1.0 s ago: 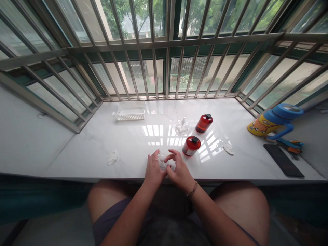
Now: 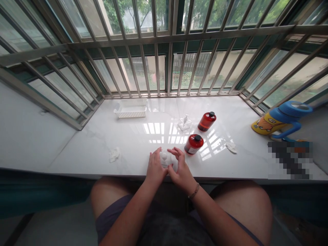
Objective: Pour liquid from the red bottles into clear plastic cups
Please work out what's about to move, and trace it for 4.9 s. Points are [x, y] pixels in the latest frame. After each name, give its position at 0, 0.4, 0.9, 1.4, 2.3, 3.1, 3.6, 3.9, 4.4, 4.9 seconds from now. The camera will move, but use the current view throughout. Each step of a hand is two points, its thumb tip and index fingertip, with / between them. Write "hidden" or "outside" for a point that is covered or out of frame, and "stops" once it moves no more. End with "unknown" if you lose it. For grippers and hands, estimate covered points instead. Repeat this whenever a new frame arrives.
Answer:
white pump dispenser top: [165, 156] [164, 157] [165, 157] [166, 158] [168, 152] [170, 151] [171, 150] [168, 154] stops
right hand: [171, 166]/[174, 149] [171, 165]/[175, 148] [170, 165]/[174, 151] [168, 166]/[173, 151] [168, 156]/[178, 140] [169, 155]/[183, 141] [170, 155]/[184, 140] [168, 157]/[182, 141] [172, 155]/[171, 146] [170, 156]/[171, 147]

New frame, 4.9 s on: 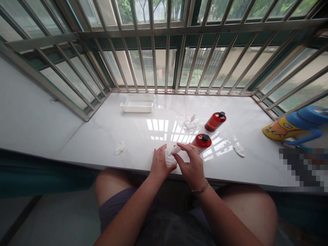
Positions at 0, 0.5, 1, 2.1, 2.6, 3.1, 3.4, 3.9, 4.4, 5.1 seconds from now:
clear square plastic container: [170, 158] [174, 156] [178, 155] [178, 154] stops
white pump dispenser top: [175, 150] [203, 150] [270, 145] [257, 149] [260, 149] [250, 147] [258, 148] stops
red bottle with white label: [202, 142] [202, 142] [202, 142] [202, 142] [202, 142] [202, 142] [202, 142] [202, 147] [200, 154] [204, 153]
black bottle cap: [206, 137] [206, 137] [206, 137] [206, 137] [206, 137] [206, 137] [206, 137] [203, 143] [202, 149] [202, 149]
left hand: [175, 162]/[167, 145] [174, 161]/[167, 145] [174, 160]/[167, 144] [174, 160]/[168, 144] [174, 160]/[168, 145] [174, 160]/[167, 144] [176, 159]/[166, 144] [176, 158]/[165, 143] [176, 158]/[164, 142] [206, 159]/[199, 139]
right hand: [176, 153]/[178, 144] [201, 154]/[215, 143] [259, 145]/[284, 143] [252, 149]/[263, 145] [254, 145]/[264, 146] [248, 143]/[252, 147] [227, 141]/[225, 138] [200, 144]/[205, 137] [198, 149]/[208, 143] [199, 149]/[212, 145]

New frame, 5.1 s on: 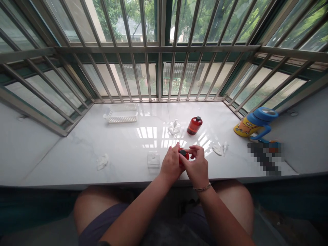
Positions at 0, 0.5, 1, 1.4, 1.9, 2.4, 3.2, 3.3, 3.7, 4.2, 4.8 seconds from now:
right hand: [179, 154]/[190, 148] [183, 156]/[188, 146] [186, 158]/[192, 149] [181, 157]/[189, 146] [182, 158]/[181, 152] [183, 156]/[181, 155] [183, 157]/[182, 156] [181, 157]/[182, 155] [183, 155]/[184, 158] [180, 155]/[184, 158] [182, 157]/[179, 156]

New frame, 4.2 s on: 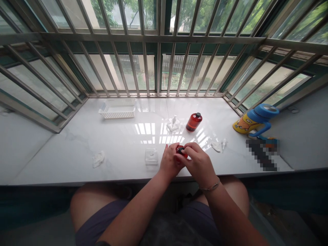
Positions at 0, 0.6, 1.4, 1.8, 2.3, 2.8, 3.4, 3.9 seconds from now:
right hand: [180, 153]/[183, 156] [182, 154]/[178, 154] [180, 154]/[178, 151] [181, 152]/[180, 151] [180, 151]/[183, 149] [181, 150]/[184, 150] [182, 153]/[178, 150] [185, 152]/[181, 153]

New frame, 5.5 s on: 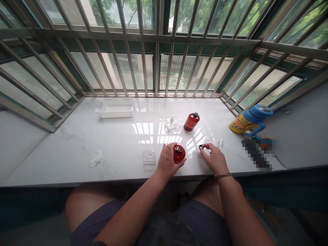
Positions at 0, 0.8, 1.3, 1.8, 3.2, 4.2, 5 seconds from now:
clear square plastic container: [149, 156] [149, 156] [149, 156] [149, 156] [149, 156] [150, 170] [156, 178]
red bottle with white label: [178, 154] [178, 154] [179, 154] [180, 163] [187, 173] [182, 171] [178, 171]
left hand: [184, 159]/[178, 145] [185, 159]/[178, 144] [185, 159]/[178, 144] [186, 169]/[181, 151] [150, 164]/[142, 146] [153, 177]/[144, 158] [161, 188]/[155, 164]
right hand: [201, 149]/[202, 148] [193, 159]/[189, 149] [191, 160]/[193, 146] [191, 166]/[192, 154] [177, 179]/[188, 162] [173, 180]/[183, 162] [179, 174]/[179, 159]

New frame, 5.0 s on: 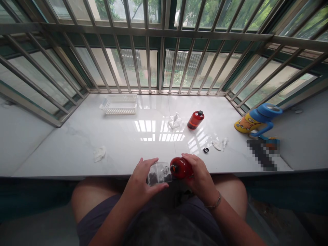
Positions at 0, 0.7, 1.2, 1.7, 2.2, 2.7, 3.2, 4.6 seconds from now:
left hand: [165, 184]/[159, 161] [165, 183]/[159, 161] [163, 180]/[163, 164] [162, 180]/[166, 165] [165, 181]/[158, 159] stops
right hand: [182, 171]/[183, 156] [185, 166]/[180, 155] [184, 166]/[180, 154] [183, 167]/[181, 154] [185, 166]/[180, 153] [188, 164]/[180, 154] [188, 164]/[179, 153] [187, 162]/[178, 152]

